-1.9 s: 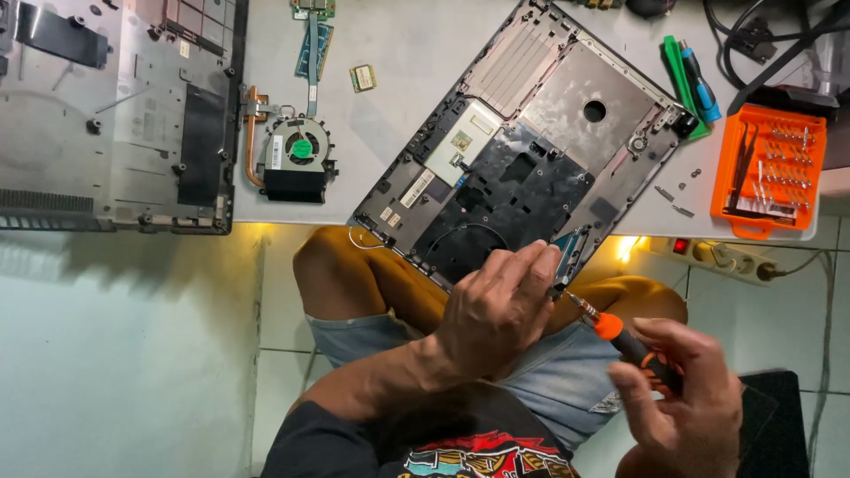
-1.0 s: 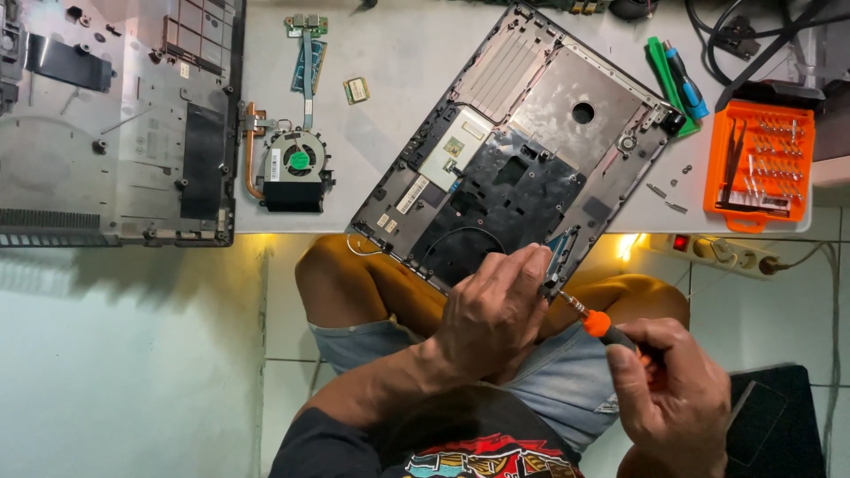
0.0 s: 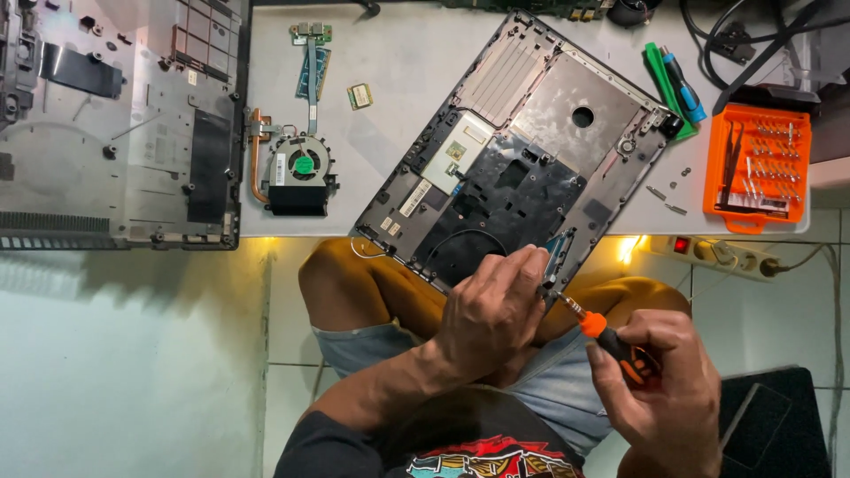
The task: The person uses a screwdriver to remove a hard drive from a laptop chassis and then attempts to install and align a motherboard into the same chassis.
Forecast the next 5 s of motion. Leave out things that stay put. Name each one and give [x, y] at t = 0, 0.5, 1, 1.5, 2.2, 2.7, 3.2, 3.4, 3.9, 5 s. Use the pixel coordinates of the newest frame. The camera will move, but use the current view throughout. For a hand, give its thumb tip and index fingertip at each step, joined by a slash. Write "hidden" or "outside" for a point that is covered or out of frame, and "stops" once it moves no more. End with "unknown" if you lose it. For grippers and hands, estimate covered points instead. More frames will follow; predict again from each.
orange and black screwdriver: [611, 341] [609, 337] [608, 335] [611, 339] [603, 329] [590, 324] [613, 385] [563, 466] [553, 436] [569, 306]
hard drive in metal caddy: [555, 256] [555, 254] [553, 255] [554, 257] [549, 256] [532, 292] [526, 362] [493, 395] [480, 392] [478, 293]
left hand: [535, 293]/[546, 250] [536, 293]/[546, 247] [535, 291]/[546, 249] [533, 292]/[543, 250] [531, 291]/[538, 245] [521, 295]/[524, 275] [498, 367]/[509, 346] [467, 390]/[481, 343] [444, 399]/[462, 323] [462, 297]/[455, 284]
right hand: [596, 354]/[630, 332] [606, 344]/[608, 331] [587, 351]/[629, 322] [592, 347]/[619, 323] [583, 341]/[609, 314] [555, 337]/[563, 308] [577, 374]/[571, 357] [510, 438]/[527, 422] [499, 436]/[552, 374] [532, 313]/[546, 292]

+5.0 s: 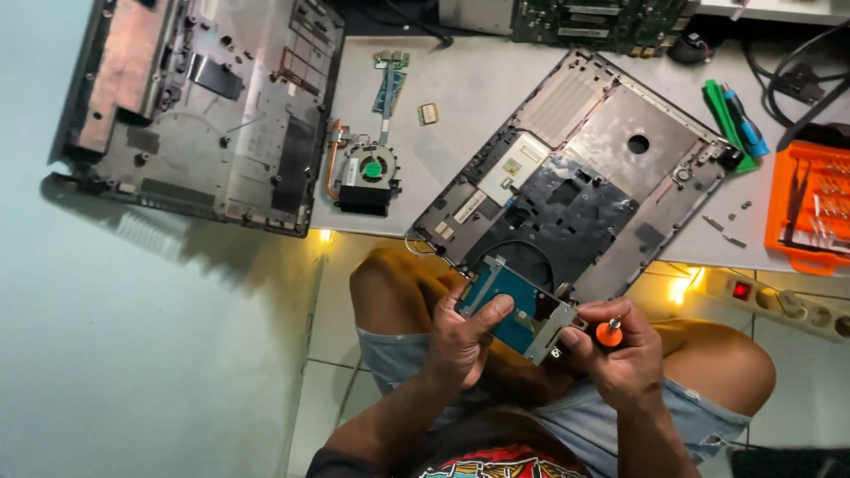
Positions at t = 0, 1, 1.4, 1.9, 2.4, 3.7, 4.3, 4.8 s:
orange and black screwdriver: [608, 337] [580, 364] [585, 364] [589, 362] [590, 348] [843, 189] [814, 184] [808, 197]
hard drive in metal caddy: [518, 311] [490, 318] [494, 321] [498, 322] [479, 318] [473, 315] [474, 315] [489, 312]
left hand: [503, 307]/[498, 296] [479, 320]/[493, 316] [476, 332]/[488, 316] [482, 331]/[493, 334] [473, 311]/[475, 292] [461, 321]/[468, 288] [461, 322]/[472, 300] [466, 323]/[471, 316]
right hand: [570, 340]/[585, 321] [545, 362]/[552, 355] [549, 365]/[557, 357] [554, 362]/[560, 354] [557, 365]/[568, 335] [842, 193]/outside [817, 183]/[830, 190] [675, 301]/[703, 274]

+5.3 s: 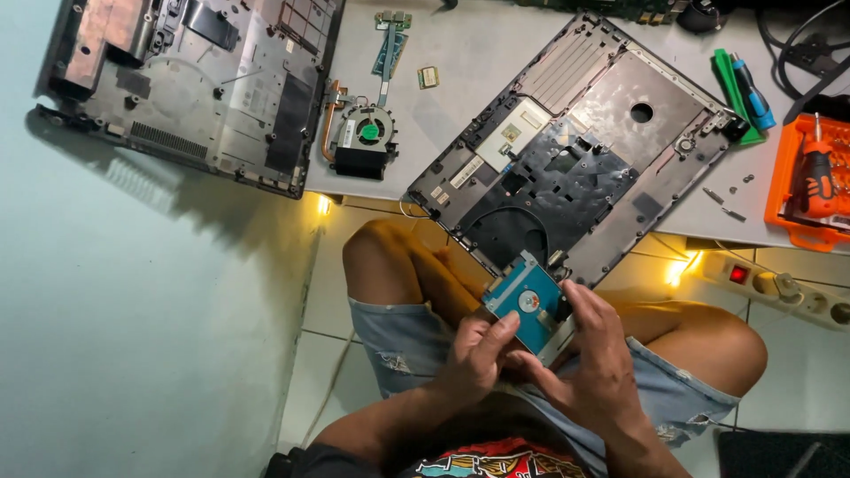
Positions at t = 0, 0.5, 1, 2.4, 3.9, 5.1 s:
hard drive in metal caddy: [531, 305] [523, 307] [504, 318] [512, 303] [502, 310] [494, 54]
left hand: [511, 323]/[530, 338] [490, 320]/[507, 316] [487, 294]/[489, 295] [489, 302]/[502, 269] [456, 324]/[471, 279] [384, 286]/[368, 262]
right hand: [522, 359]/[568, 285] [508, 348]/[554, 287] [498, 351]/[524, 299] [503, 331]/[546, 281] [501, 355]/[532, 287] [504, 85]/[504, 38]

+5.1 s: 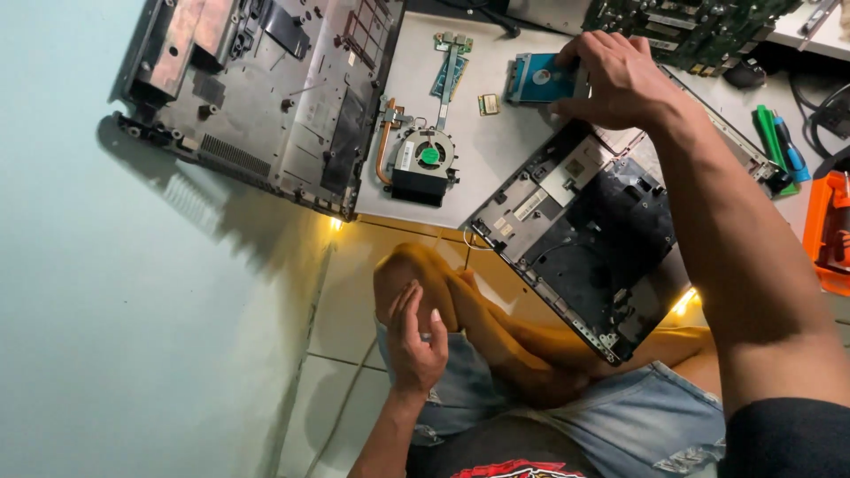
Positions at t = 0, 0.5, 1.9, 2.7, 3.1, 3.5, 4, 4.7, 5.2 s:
thin black cable with white ends: [584, 239] [584, 239] [584, 239] [584, 239] [588, 247] [590, 246] [606, 262] [783, 309] [767, 286]
left hand: [435, 314]/[419, 289] [441, 304]/[432, 284] [573, 306]/[563, 298] [476, 315]/[466, 287] [527, 313]/[515, 285] [511, 283]/[502, 267] [513, 272]/[507, 278] [609, 215]/[609, 204] [722, 154]/[735, 132]
right hand: [561, 112]/[567, 65] [564, 110]/[564, 62] [662, 373]/[682, 332] [631, 290]/[642, 264] [614, 284]/[623, 274] [612, 274]/[622, 249] [615, 272]/[620, 265] [761, 323]/[818, 305] [710, 318]/[733, 305]

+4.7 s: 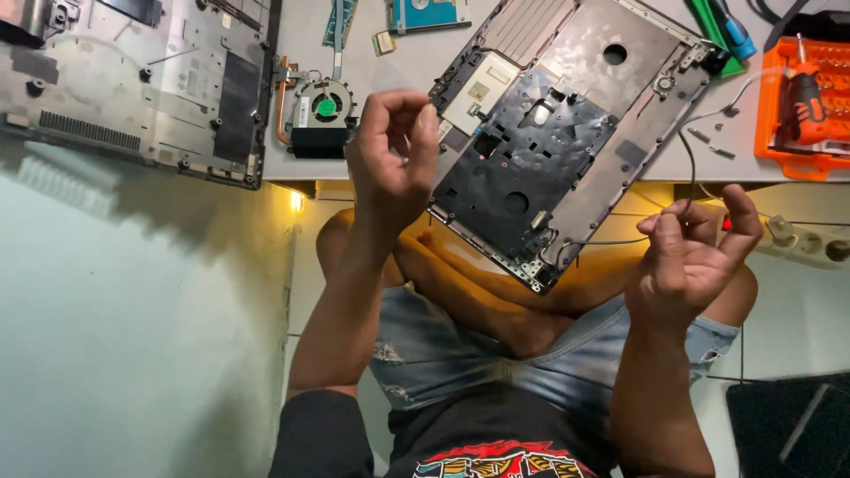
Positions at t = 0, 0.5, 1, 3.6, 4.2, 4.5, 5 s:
green motherboard: hidden hidden hidden [417, 25] [482, 140] [500, 133] [511, 133]
thin black cable with white ends: [688, 199] [660, 176] stops
left hand: [430, 118]/[427, 107] [524, 29]/outside [526, 9]/outside outside [412, 102]/[410, 104] [431, 92]/[428, 96] [447, 81]/[448, 86]
right hand: [668, 218]/[721, 188] [612, 223]/[628, 203] [565, 222]/[563, 221] [567, 246]/[556, 229] [566, 245]/[576, 237] [562, 245]/[572, 234] [558, 246]/[566, 235]

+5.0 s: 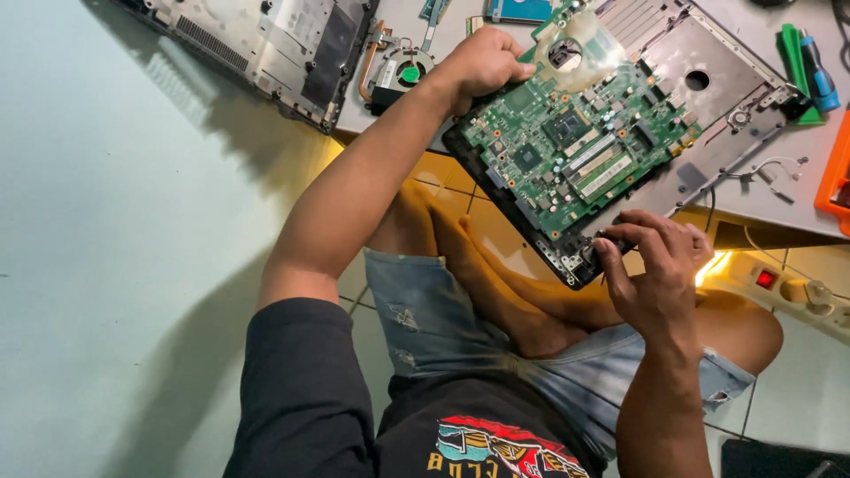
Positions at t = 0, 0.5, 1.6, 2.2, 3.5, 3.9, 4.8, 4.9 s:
green motherboard: [574, 133] [568, 142] [544, 133] [559, 137] [554, 157] stops
left hand: [527, 70]/[526, 76] [520, 85]/[515, 90] [466, 142]/[452, 107] [480, 123]/[469, 91] [469, 146]/[463, 119] [465, 149]/[459, 122] [442, 141]/[455, 128] [441, 142]/[458, 127]
right hand: [596, 242]/[607, 233] [596, 241]/[606, 233] [591, 225]/[601, 220] [590, 221]/[615, 205] [598, 232]/[601, 218] [595, 232]/[608, 209] [590, 235]/[596, 216] [595, 238]/[602, 217]

